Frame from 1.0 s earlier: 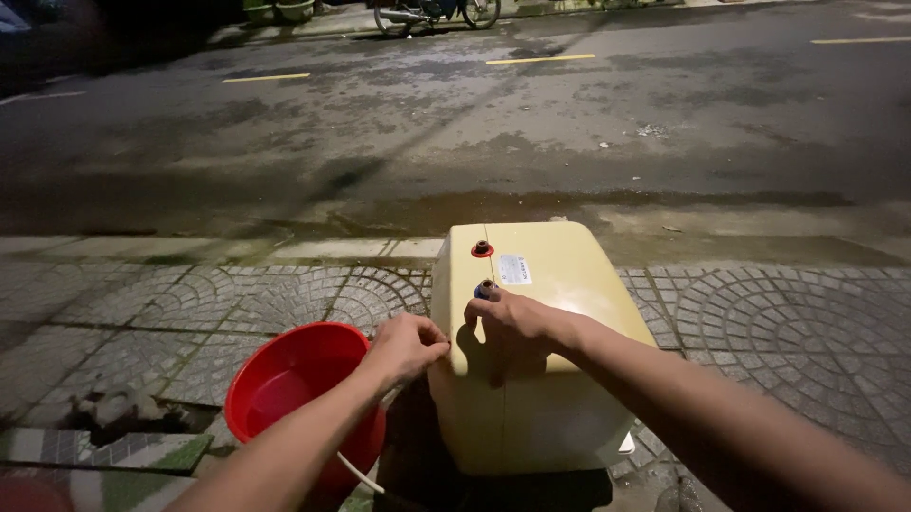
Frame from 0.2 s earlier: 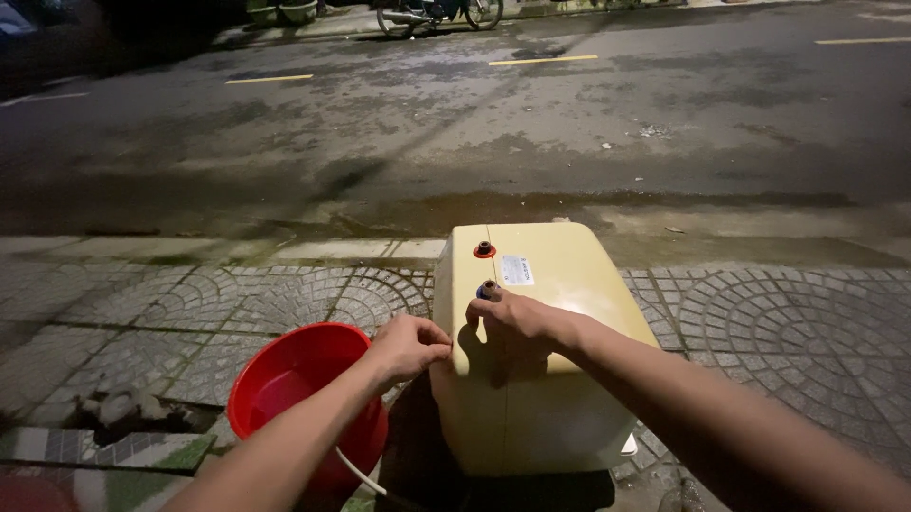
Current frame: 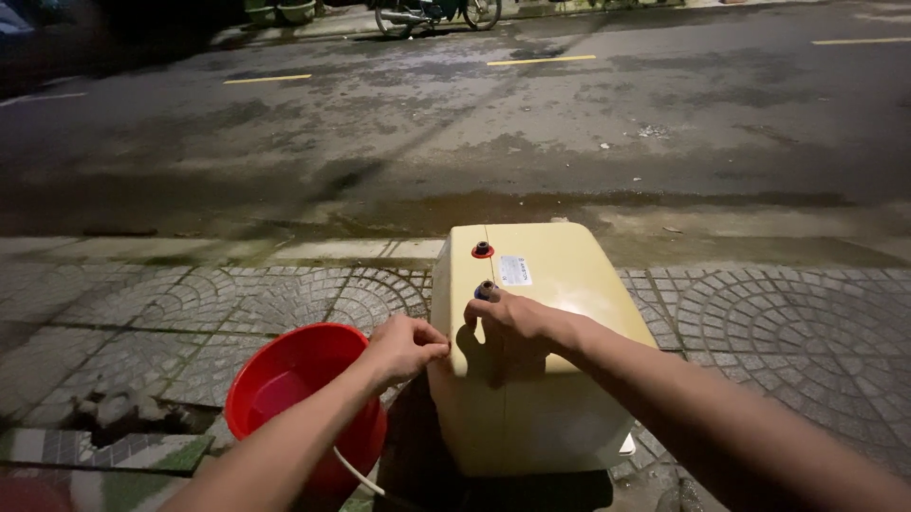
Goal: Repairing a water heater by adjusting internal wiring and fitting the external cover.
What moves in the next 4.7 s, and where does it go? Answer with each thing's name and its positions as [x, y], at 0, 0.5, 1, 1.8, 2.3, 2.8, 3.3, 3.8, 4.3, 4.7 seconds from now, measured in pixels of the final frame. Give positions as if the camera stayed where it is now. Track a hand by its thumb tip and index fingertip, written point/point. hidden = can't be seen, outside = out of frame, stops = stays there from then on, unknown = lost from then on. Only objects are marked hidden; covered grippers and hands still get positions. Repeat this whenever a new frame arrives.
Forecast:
right hand: [484, 332]/[445, 303] [487, 327]/[445, 306] [488, 346]/[486, 316] [612, 307]/[612, 343] [611, 313]/[602, 343] [603, 318]/[599, 332] [615, 313]/[601, 343] [614, 302]/[610, 353] [621, 300]/[610, 348] [659, 345]/[640, 381]

